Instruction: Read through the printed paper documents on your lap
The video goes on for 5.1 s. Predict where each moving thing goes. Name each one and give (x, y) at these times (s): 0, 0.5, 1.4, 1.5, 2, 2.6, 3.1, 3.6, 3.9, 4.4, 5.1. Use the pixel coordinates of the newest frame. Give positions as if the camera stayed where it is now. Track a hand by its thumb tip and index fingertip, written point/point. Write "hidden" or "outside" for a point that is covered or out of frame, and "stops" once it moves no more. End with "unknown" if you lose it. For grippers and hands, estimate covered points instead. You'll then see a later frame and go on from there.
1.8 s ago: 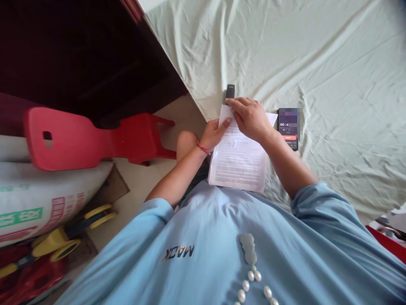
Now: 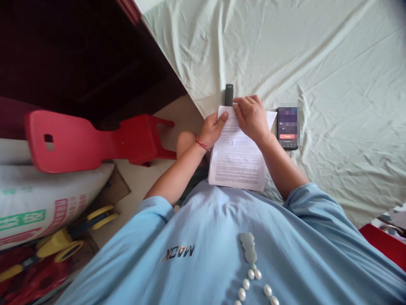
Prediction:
right hand: (234, 105)/(229, 105) (232, 107)/(233, 117) (234, 107)/(235, 113) (234, 108)/(235, 114) (236, 107)/(236, 114) (230, 81)/(231, 72) (219, 82)/(219, 77) (224, 74)/(226, 71) (240, 121)/(231, 123) (254, 158)/(246, 153) (255, 156)/(255, 142)

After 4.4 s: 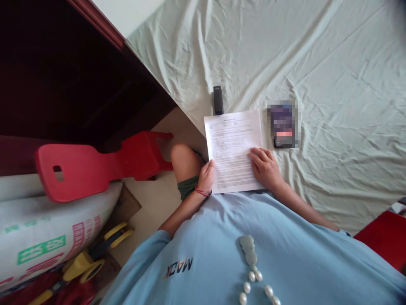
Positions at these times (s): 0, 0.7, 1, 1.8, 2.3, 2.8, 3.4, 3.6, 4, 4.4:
left hand: (215, 160)/(220, 162) (216, 161)/(217, 163) (214, 162)/(213, 159) (219, 160)/(218, 157) (220, 160)/(219, 156) (217, 157)/(218, 157) (215, 148)/(215, 145) (219, 149)/(216, 144) (218, 147)/(216, 143) (220, 149)/(217, 143)
right hand: (253, 160)/(244, 156) (254, 158)/(252, 144) (256, 155)/(252, 144) (256, 150)/(255, 141) (254, 147)/(251, 135) (252, 145)/(253, 135) (252, 145)/(254, 134) (252, 144)/(255, 134) (250, 146)/(251, 134) (251, 143)/(252, 132)

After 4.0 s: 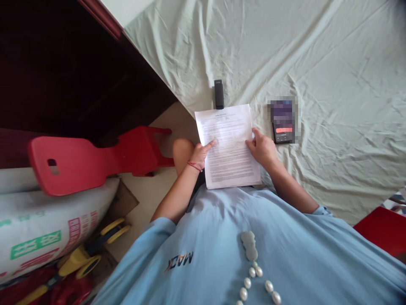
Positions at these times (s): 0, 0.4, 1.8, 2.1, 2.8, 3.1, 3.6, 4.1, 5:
stack of printed white papers: (228, 147) (230, 147) (235, 153) stops
left hand: (218, 141)/(216, 138) (220, 144)/(217, 138) (206, 137)/(217, 140) unknown
right hand: (249, 141)/(251, 129) (251, 139)/(252, 127) (236, 112)/(234, 116) (234, 114)/(230, 114) (233, 115)/(226, 115) (233, 118)/(224, 115) (250, 170)/(241, 163) (259, 170)/(250, 166) (264, 170)/(255, 167)

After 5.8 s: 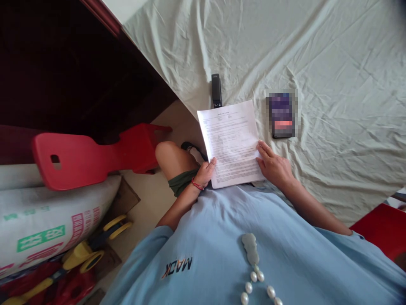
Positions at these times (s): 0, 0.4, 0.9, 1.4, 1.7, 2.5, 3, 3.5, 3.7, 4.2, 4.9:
right hand: (258, 158)/(255, 145) (256, 155)/(251, 157) (219, 155)/(215, 154) (213, 137)/(209, 124) (237, 150)/(238, 133) (255, 152)/(252, 142) (250, 127)/(246, 117) (251, 123)/(246, 112) stops

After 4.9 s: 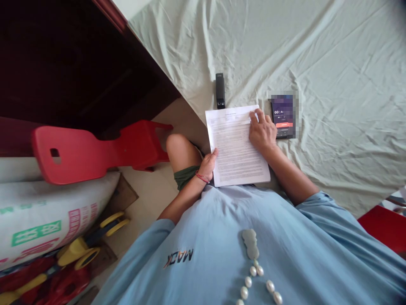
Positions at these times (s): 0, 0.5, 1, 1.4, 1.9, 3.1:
stack of printed white papers: (237, 147) (237, 147) (237, 146) (237, 147) (229, 140) (227, 135)
left hand: (219, 148)/(225, 153) (215, 148)/(223, 153) (222, 152)/(225, 154) (224, 153)/(226, 157) (214, 158)/(219, 157) (218, 147)/(222, 151)
right hand: (253, 124)/(249, 112) (253, 124)/(249, 112) (252, 124)/(248, 112) (252, 124)/(249, 113) (258, 139)/(257, 131) (261, 149)/(264, 150)

